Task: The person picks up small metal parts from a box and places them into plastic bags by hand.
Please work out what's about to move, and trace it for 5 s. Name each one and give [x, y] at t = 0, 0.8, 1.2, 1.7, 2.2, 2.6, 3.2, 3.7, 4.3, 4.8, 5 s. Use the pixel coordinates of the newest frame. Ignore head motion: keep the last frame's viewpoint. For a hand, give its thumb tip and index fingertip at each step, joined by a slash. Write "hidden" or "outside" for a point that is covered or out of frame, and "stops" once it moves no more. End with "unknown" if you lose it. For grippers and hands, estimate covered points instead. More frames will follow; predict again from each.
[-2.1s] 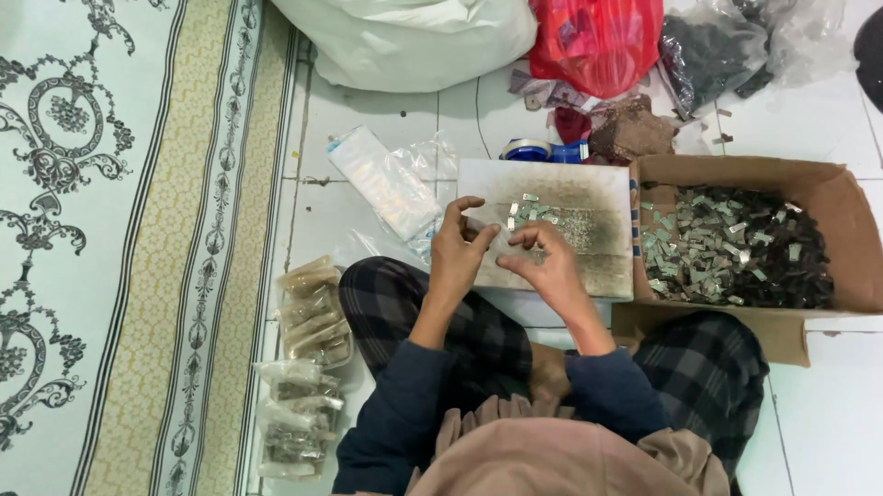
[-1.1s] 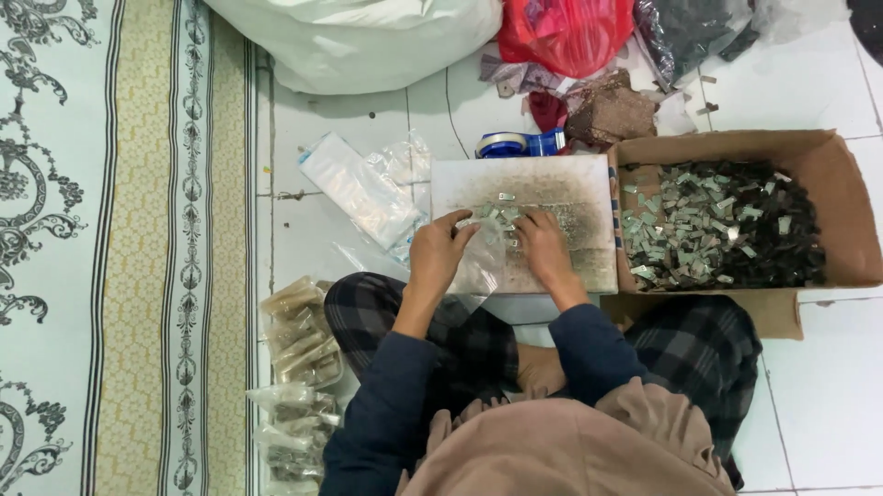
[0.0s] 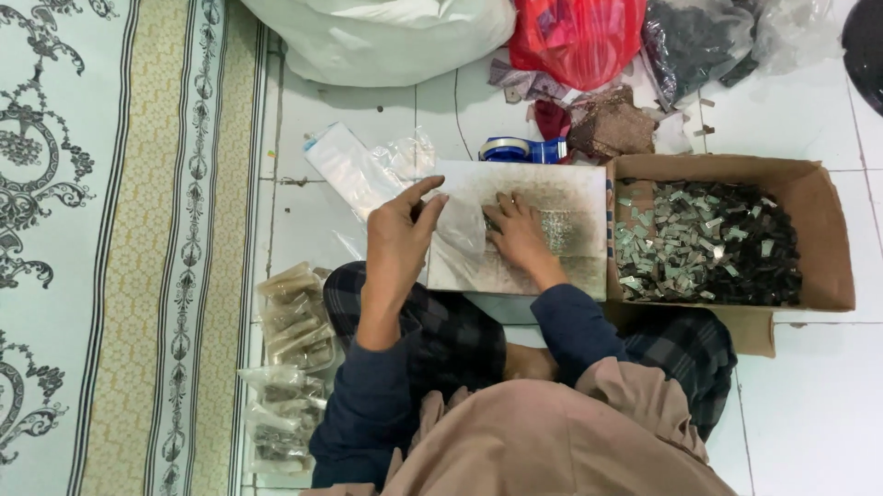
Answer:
small clear plastic bag: [461, 229] [496, 235] [510, 239] [485, 236] [466, 236] [493, 229] [464, 230] [478, 238] [488, 237] [486, 227] [493, 232]
bunch of small metal parts: [505, 225] [517, 237] [513, 243] [513, 243] [519, 236] [507, 211] [509, 228] [517, 228] [494, 216] [528, 234] [538, 240]
left hand: [436, 200]/[438, 185] [488, 212]/[485, 204] [495, 209]/[492, 204] [465, 201]/[468, 193] [463, 207]/[464, 189] [482, 202]/[486, 191] [446, 202]/[456, 189] [470, 215]/[473, 195] [473, 211]/[481, 190] [473, 201]/[492, 194] [480, 208]/[500, 197]
right hand: [489, 233]/[485, 210] [516, 237]/[515, 227] [524, 211]/[530, 207] [514, 203]/[512, 196] [513, 231]/[515, 226] [503, 209]/[501, 198] [500, 236]/[505, 227] [505, 231]/[516, 229] [486, 222]/[490, 209] [511, 249]/[522, 241] [522, 240]/[529, 236]

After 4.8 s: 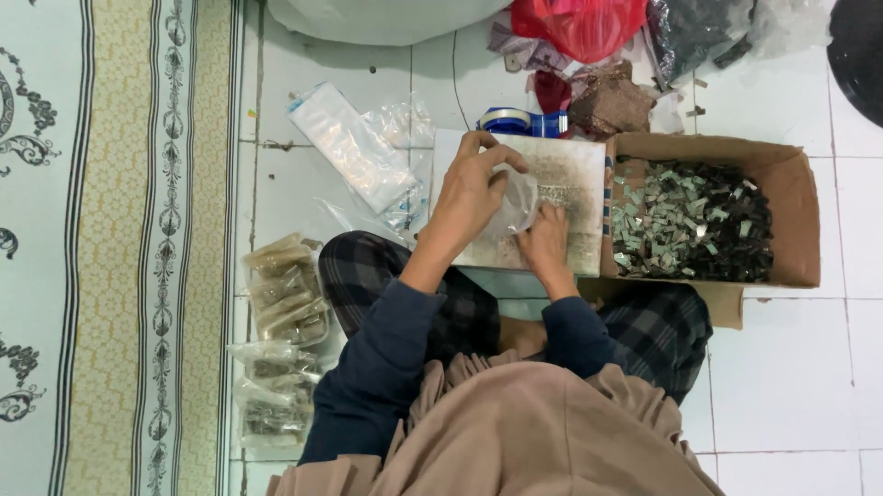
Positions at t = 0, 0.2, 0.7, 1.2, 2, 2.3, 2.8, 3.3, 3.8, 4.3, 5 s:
small clear plastic bag: [512, 204] [516, 208] [525, 192] [502, 195] [512, 190] [509, 187] [518, 184] [497, 176] [507, 192] [512, 195] [525, 187]
bunch of small metal parts: [535, 210] [542, 216] [527, 181] hidden hidden hidden [512, 168] [526, 188] [536, 202] [543, 212] [566, 163]
left hand: [499, 176]/[521, 169] [502, 182]/[526, 172] [506, 164]/[521, 139] [489, 165]/[502, 133] [495, 154]/[506, 124] [497, 156]/[506, 120] [494, 152]/[504, 120] [478, 148]/[487, 111] [492, 164]/[504, 132] [497, 173]/[509, 139] [497, 164]/[506, 133]
right hand: [514, 225]/[526, 217] [526, 216]/[533, 212] [561, 161]/[559, 150] [533, 229]/[528, 224] [528, 190]/[533, 183] [502, 209]/[511, 197] [552, 151]/[554, 135] [487, 205]/[496, 194] [537, 220]/[542, 200] [536, 220]/[536, 203] [563, 171]/[579, 154]

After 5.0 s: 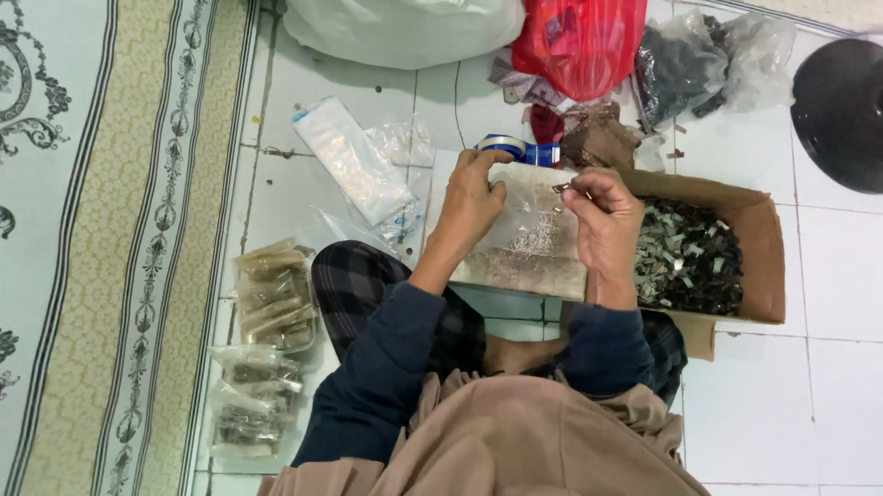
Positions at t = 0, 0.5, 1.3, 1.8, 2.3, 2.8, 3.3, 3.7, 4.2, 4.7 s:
small clear plastic bag: [524, 207] [513, 201] [497, 192] [495, 261] [491, 240] [490, 241] [496, 237] [494, 238] [500, 227] [497, 224]
bunch of small metal parts: [563, 187] [519, 199] [494, 180] [488, 221] [490, 218] [486, 220] [492, 226] [489, 224] [501, 214] [494, 214]
left hand: [499, 184]/[509, 156] [490, 168]/[504, 149] [438, 190]/[451, 171] [507, 255]/[512, 252] [485, 263]/[485, 229] [490, 259]/[485, 254] [483, 236]/[485, 229] [484, 258]/[486, 241] [486, 228]/[487, 222] [488, 226]/[484, 224]
right hand: [560, 195]/[575, 180] [483, 232]/[519, 179] [513, 206]/[509, 195] [510, 287]/[499, 277] [495, 247]/[517, 227] [491, 270]/[500, 249] [504, 243]/[512, 229] [501, 256]/[505, 243] [508, 230]/[518, 222] [554, 144]/[548, 141]

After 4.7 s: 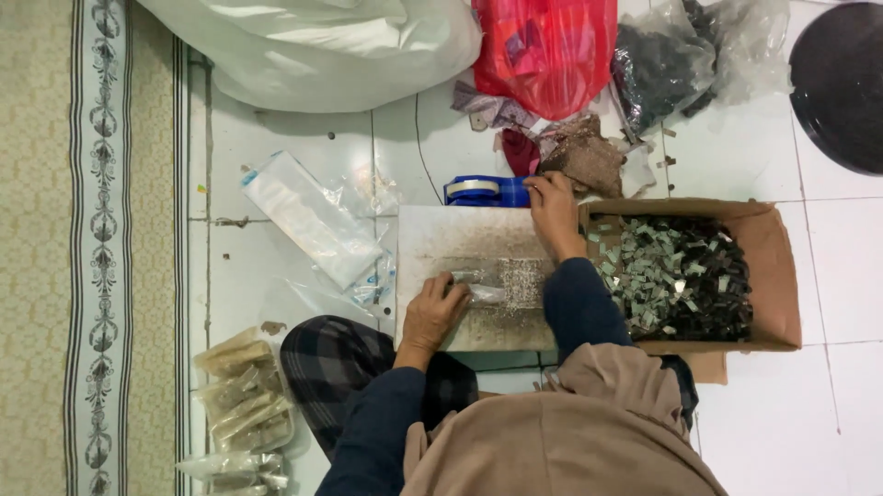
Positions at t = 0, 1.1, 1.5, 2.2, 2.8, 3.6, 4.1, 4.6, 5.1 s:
small clear plastic bag: [477, 289] [473, 287] [473, 283] [461, 292] [470, 297] [358, 410] outside outside outside
left hand: [468, 293]/[464, 291] [467, 293]/[461, 290] [466, 291]/[459, 290] [464, 293]/[456, 291] [472, 302]/[459, 292] [376, 381]/[369, 366] outside outside [227, 493]/[200, 482]
right hand: [532, 187]/[525, 183] [551, 191]/[544, 191] [560, 180]/[559, 186] [476, 287]/[475, 287] [479, 276]/[481, 260] [391, 368]/[380, 365] outside outside [324, 430]/[313, 425]

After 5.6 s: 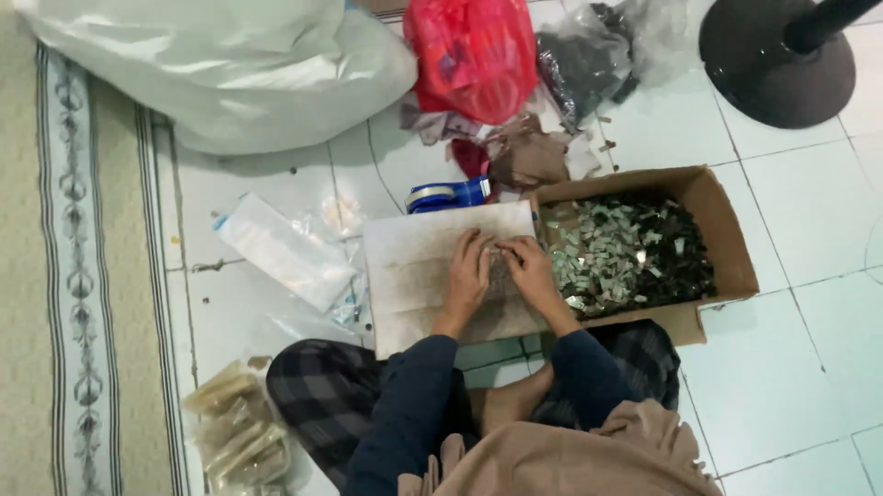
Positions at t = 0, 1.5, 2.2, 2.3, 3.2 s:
brown patterned cloth rag: [528, 156] [521, 279] [499, 261] [510, 265] [557, 118]
left hand: [485, 251]/[489, 236] [545, 289]/[528, 275] [510, 272]/[513, 268] [502, 267]/[508, 277] [558, 116]/[552, 76]
right hand: [503, 248]/[498, 242] [541, 285]/[535, 260] [568, 296]/[513, 277] [565, 299]/[513, 280] [564, 349]/[541, 341]

